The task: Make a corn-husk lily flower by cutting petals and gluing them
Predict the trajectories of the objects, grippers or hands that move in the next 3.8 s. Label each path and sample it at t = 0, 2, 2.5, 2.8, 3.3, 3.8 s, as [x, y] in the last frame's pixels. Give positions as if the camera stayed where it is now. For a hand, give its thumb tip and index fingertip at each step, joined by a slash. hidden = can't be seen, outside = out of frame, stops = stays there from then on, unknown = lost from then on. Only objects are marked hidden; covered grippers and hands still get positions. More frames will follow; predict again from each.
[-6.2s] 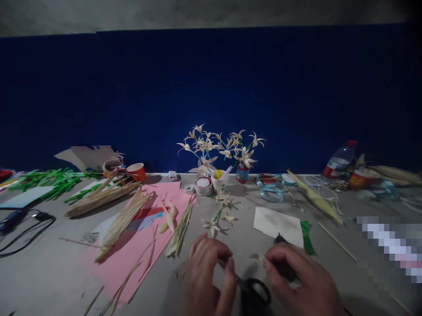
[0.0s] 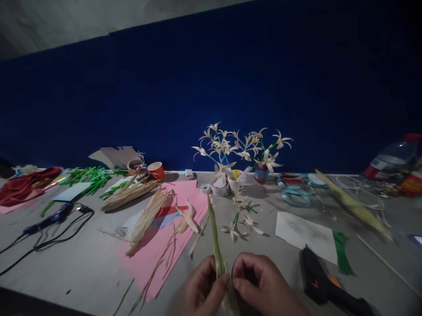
pale green corn husk: [220, 259] [226, 257] [227, 258] [219, 252] [207, 243] [206, 239]
narrow corn husk strip: hidden hidden hidden [270, 231] [296, 251] [286, 260]
right hand: [236, 285]/[238, 287] [240, 285]/[241, 285] [238, 286]/[240, 290] [293, 233]/[296, 243] [284, 256]/[288, 271] [274, 262]/[270, 268]

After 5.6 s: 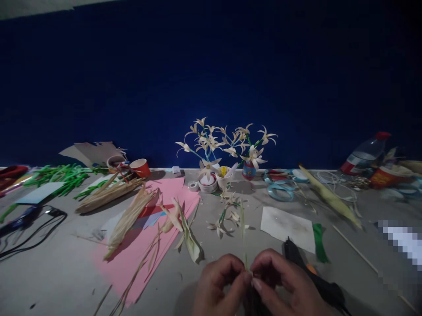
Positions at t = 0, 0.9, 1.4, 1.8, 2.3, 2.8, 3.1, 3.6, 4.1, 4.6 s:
narrow corn husk strip: [246, 259] [248, 258] [253, 257] [253, 257] [253, 258] [252, 257] [248, 259] [247, 270] [173, 260] [184, 264]
left hand: [249, 273]/[244, 288] [247, 268]/[245, 285] [239, 276]/[245, 289] [239, 276]/[245, 288] [237, 277]/[243, 289] [240, 276]/[242, 291] [237, 279]/[240, 296] [236, 285]/[234, 294] [173, 258]/[170, 280] [183, 262]/[184, 272]

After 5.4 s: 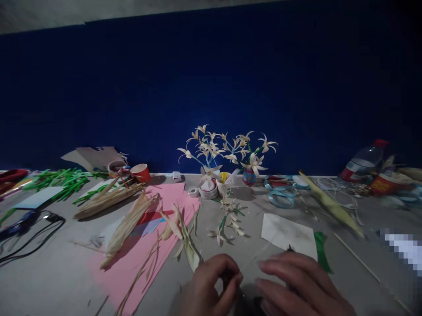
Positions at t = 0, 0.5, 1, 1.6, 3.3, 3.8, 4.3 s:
narrow corn husk strip: [247, 265] [253, 278] [247, 278] [250, 284] hidden [241, 281] [238, 284]
left hand: [235, 277]/[236, 285] [235, 272]/[238, 283] [234, 278]/[239, 273] [230, 276]/[238, 285] unknown
right hand: [266, 279]/[257, 281] [262, 282]/[258, 285] [260, 285]/[259, 298] [260, 284]/[266, 303] unknown

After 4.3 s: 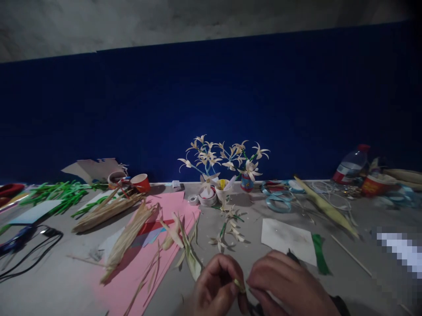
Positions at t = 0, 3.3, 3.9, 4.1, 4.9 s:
narrow corn husk strip: [239, 285] [250, 290] [251, 290] [253, 293] [260, 289]
left hand: [238, 283]/[236, 285] [249, 280]/[243, 292] [248, 290]/[249, 292] [256, 292]/[250, 300] [248, 291]/[249, 307]

